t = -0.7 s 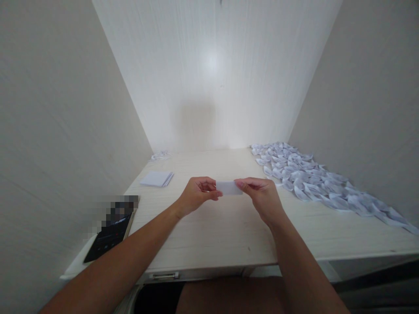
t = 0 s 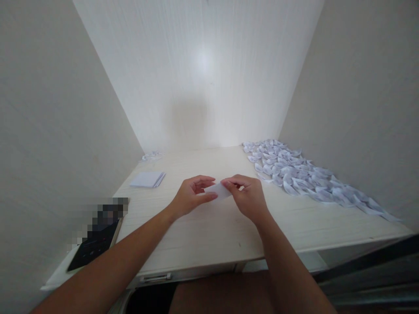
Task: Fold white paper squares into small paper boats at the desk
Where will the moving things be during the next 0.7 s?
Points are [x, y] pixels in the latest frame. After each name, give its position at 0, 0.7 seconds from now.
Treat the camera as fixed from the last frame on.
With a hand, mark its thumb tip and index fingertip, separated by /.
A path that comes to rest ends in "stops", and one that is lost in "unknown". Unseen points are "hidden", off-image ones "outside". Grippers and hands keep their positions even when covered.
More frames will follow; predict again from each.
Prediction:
left hand: [217, 196]/[214, 182] [214, 187]/[212, 189]

